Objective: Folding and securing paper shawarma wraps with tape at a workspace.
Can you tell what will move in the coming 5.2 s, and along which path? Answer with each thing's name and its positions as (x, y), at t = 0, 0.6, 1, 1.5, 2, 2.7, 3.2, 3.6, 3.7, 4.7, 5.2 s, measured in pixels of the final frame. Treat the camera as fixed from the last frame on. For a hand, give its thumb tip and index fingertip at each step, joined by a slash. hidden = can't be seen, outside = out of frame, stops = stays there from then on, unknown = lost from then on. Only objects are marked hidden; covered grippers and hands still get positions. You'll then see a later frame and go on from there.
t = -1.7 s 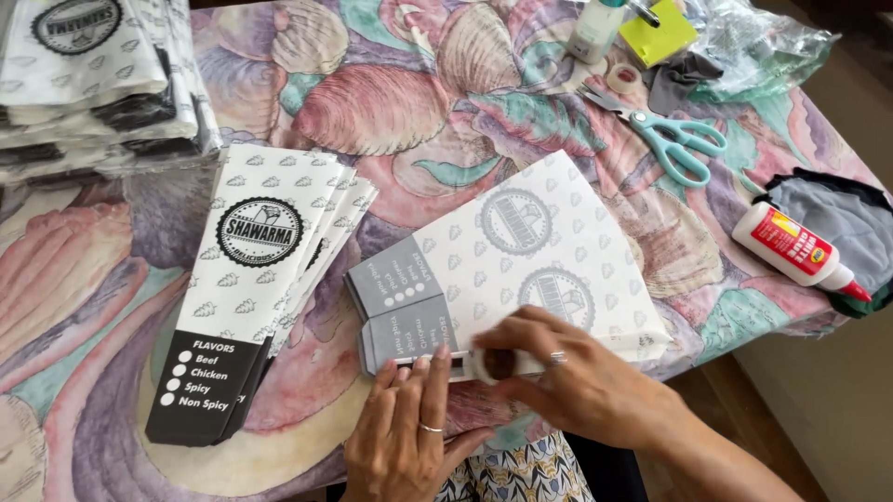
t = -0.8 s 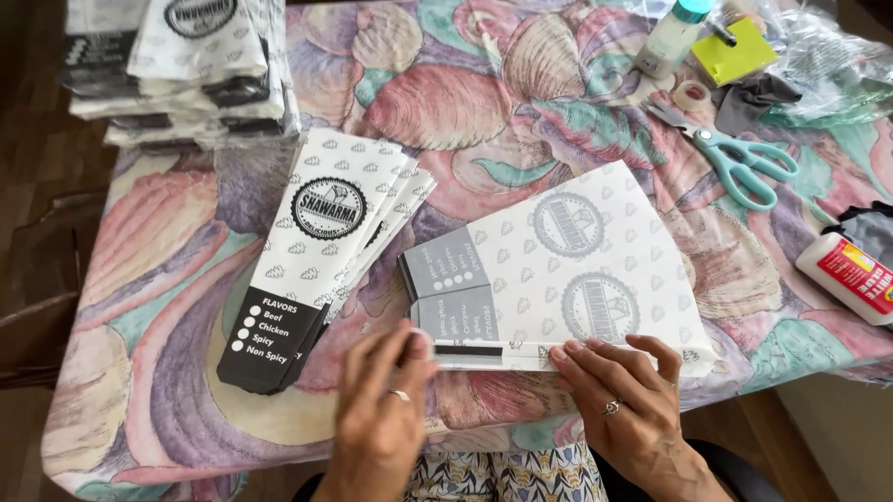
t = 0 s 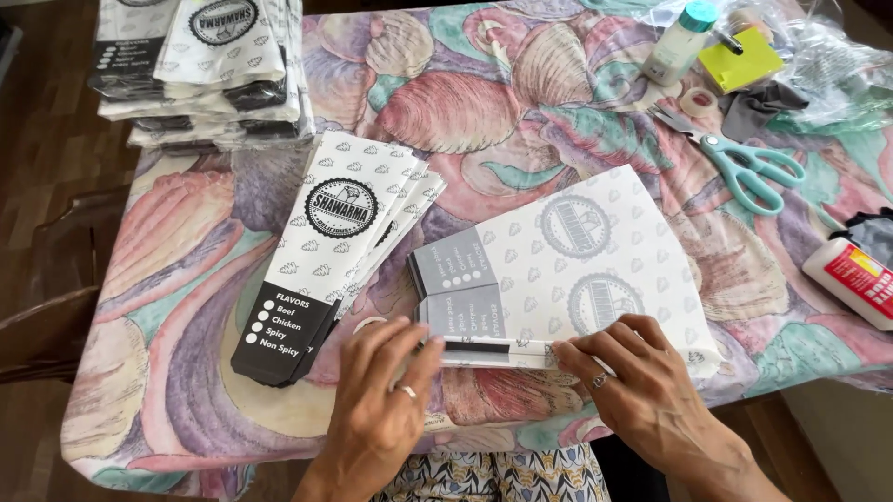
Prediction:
printed paper shawarma wrapper: (561, 283) (556, 285) (572, 270) (552, 267) (562, 277) (559, 299) stops
left hand: (436, 365)/(438, 335) (444, 338)/(443, 345) (505, 390)/(485, 365) (523, 369)/(479, 346) (524, 366)/(485, 312) (510, 349)/(481, 331) (466, 331)/(470, 312) (454, 334)/(467, 312) (445, 328)/(466, 312) (477, 332)/(511, 309) (569, 434)/(534, 316)
right hand: (605, 350)/(560, 350) (549, 362)/(553, 354) (564, 339)/(569, 345) (539, 318)/(537, 336) (523, 194)/(523, 193) (542, 336)/(532, 325) (544, 335)/(533, 327) (633, 356)/(626, 344) (655, 362)/(647, 351) (670, 383)/(657, 363) (666, 377)/(626, 362)

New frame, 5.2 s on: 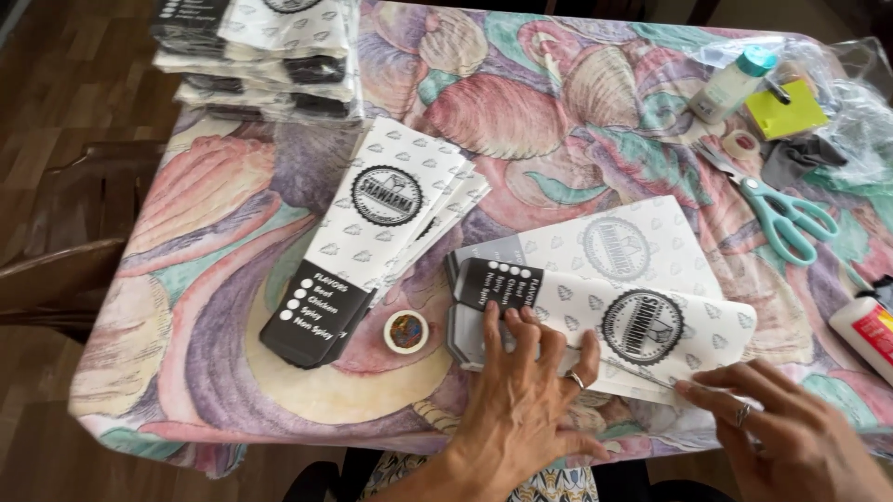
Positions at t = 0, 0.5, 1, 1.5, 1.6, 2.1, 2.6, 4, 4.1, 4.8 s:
small round white-rimmed jar: (406, 332) (435, 309) (480, 265) (704, 303) (669, 281) (716, 290) (504, 267) (781, 295) (770, 293) hidden
printed paper shawarma wrapper: (607, 318) (607, 312) (609, 315) (595, 296) (604, 298) (615, 303) (627, 314) (646, 297) (640, 296) (635, 296)
left hand: (609, 456)/(588, 334) (577, 425)/(580, 335) (574, 393)/(592, 343) (578, 376)/(587, 337) (562, 388)/(594, 335) (591, 432)/(596, 335) (570, 434)/(596, 332) (603, 444)/(626, 347) (602, 443)/(623, 345) (657, 437)/(640, 343)
right hand: (713, 412)/(672, 392) (438, 329)/(431, 336) (500, 279)/(476, 266) (718, 331)/(698, 297) (681, 307)/(654, 280) (730, 317)/(708, 286) (522, 280)/(498, 271) (748, 341)/(749, 322) (742, 310)/(761, 302) (643, 311)/(618, 286)

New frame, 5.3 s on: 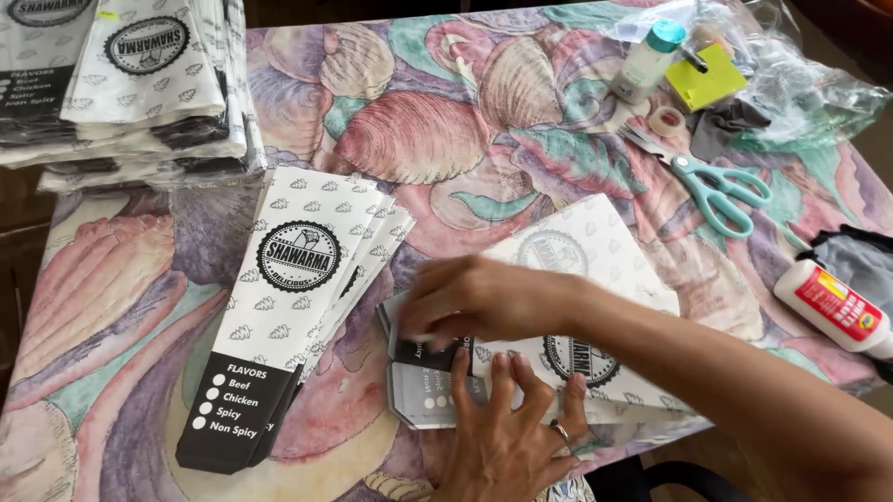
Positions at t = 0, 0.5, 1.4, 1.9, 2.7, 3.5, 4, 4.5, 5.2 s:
small round white-rimmed jar: hidden (714, 291) (722, 283) (733, 282) stops
printed paper shawarma wrapper: (541, 354) (544, 347) (296, 277) (289, 295) stops
printed paper shawarma wrapper: (551, 248) (551, 248) (551, 248) (541, 326) (538, 327) (535, 325) (532, 319) (536, 317) (540, 317)
left hand: (602, 453)/(574, 378) (533, 411)/(575, 368) (332, 346)/(264, 264) (356, 342)/(286, 261) (488, 425)/(487, 386) (494, 421)/(493, 391) (484, 419)/(482, 391) (477, 408)/(484, 389) (456, 413)/(458, 386)
right hand: (424, 349)/(419, 342) (708, 316)/(705, 284) (709, 300)/(715, 275) (572, 438)/(575, 403) (588, 421)/(576, 405) (589, 424)/(573, 401) (571, 410)/(572, 396) (564, 411)/(560, 407) (518, 407)/(513, 411)

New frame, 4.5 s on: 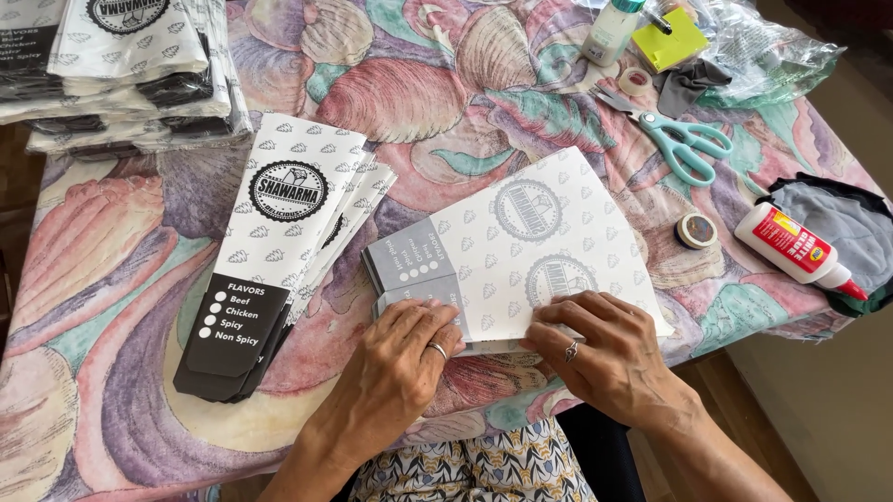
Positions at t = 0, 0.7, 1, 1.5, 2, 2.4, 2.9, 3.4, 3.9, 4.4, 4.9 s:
left hand: (453, 349)/(458, 329) (433, 354)/(434, 326) (418, 355)/(415, 335) (414, 346)/(410, 333) (413, 326)/(397, 338) (413, 322)/(394, 333) (452, 357)/(440, 330) (494, 395)/(479, 330) (501, 432)/(521, 320) (498, 436)/(542, 328) (492, 423)/(546, 323)
right hand: (530, 340)/(527, 337) (488, 338)/(482, 341) (489, 338)/(480, 343) (484, 330)/(478, 336) (474, 321)/(484, 325) (471, 314)/(483, 320) (478, 324)/(505, 323) (535, 320)/(534, 319) (538, 321)/(566, 325) (567, 325)/(582, 330) (628, 323)/(633, 324)

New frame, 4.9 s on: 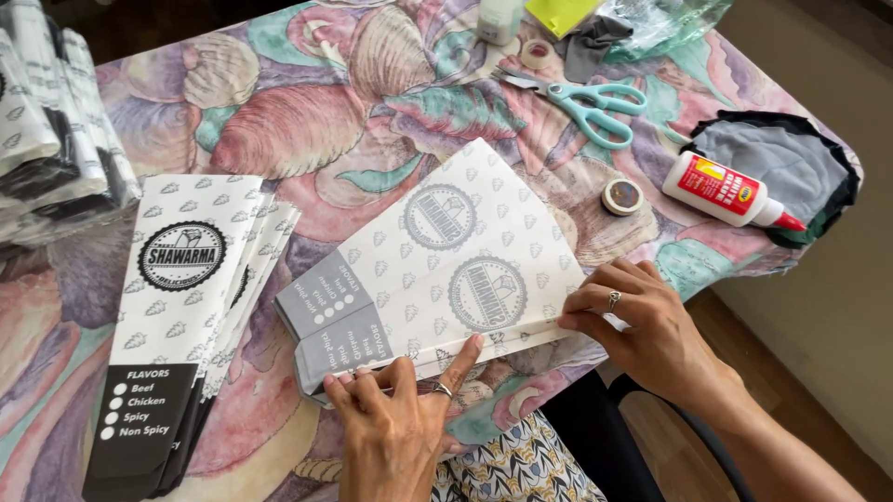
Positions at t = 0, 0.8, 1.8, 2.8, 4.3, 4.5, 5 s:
small round white-rimmed jar: (621, 197) (621, 197) (463, 368) (543, 336) hidden hidden hidden
printed paper shawarma wrapper: (433, 272) (432, 275) (412, 278) (419, 280) (410, 287) (420, 289) (428, 292)
left hand: (461, 444)/(480, 337) (457, 449)/(476, 342) (405, 389)/(467, 332) (397, 393)/(479, 336) (444, 381)/(405, 361) (412, 386)/(374, 371) (389, 385)/(375, 364)
right hand: (563, 319)/(570, 318) (589, 303)/(592, 297) (479, 393)/(463, 363) (556, 363)/(543, 339) (458, 385)/(438, 363) (463, 377)/(445, 367) (460, 377)/(447, 368)

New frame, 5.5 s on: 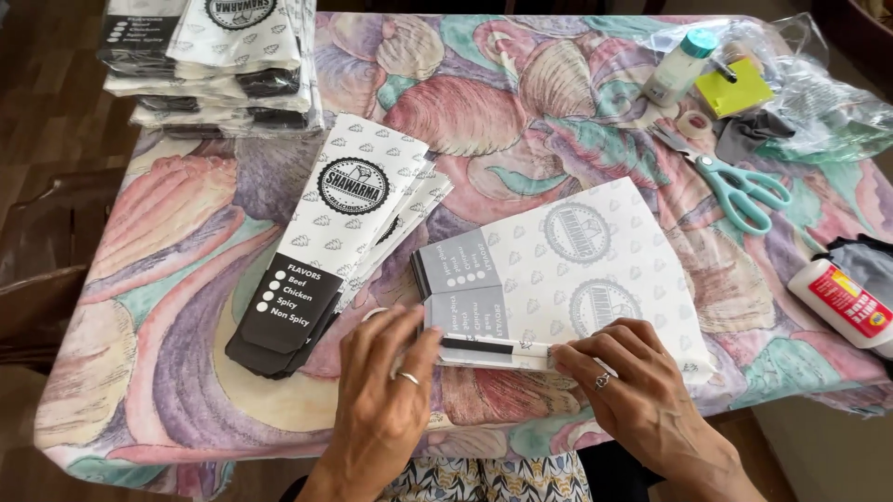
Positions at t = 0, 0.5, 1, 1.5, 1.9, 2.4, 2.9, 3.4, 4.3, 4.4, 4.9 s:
printed paper shawarma wrapper: (558, 282) (561, 287) (568, 285) (565, 284) (735, 165) (569, 267) (572, 272) (571, 272) (566, 283) stops
left hand: (436, 351)/(436, 324) (442, 342)/(425, 368) (503, 375)/(507, 363) (514, 392)/(498, 343) (527, 410)/(514, 341) (534, 374)/(506, 315) (561, 374)/(520, 299) (575, 394)/(531, 305) (567, 391)/(525, 316) (567, 383)/(520, 315) (486, 298)/(480, 297)
right hand: (560, 363)/(554, 355) (562, 365)/(560, 355) (560, 360)/(562, 354) (556, 357)/(562, 356) (821, 226)/(809, 238) (556, 331)/(562, 335) (549, 204)/(542, 206) (543, 192)/(543, 193) (560, 333)/(553, 315) (563, 332)/(555, 314) (553, 338)/(553, 316)

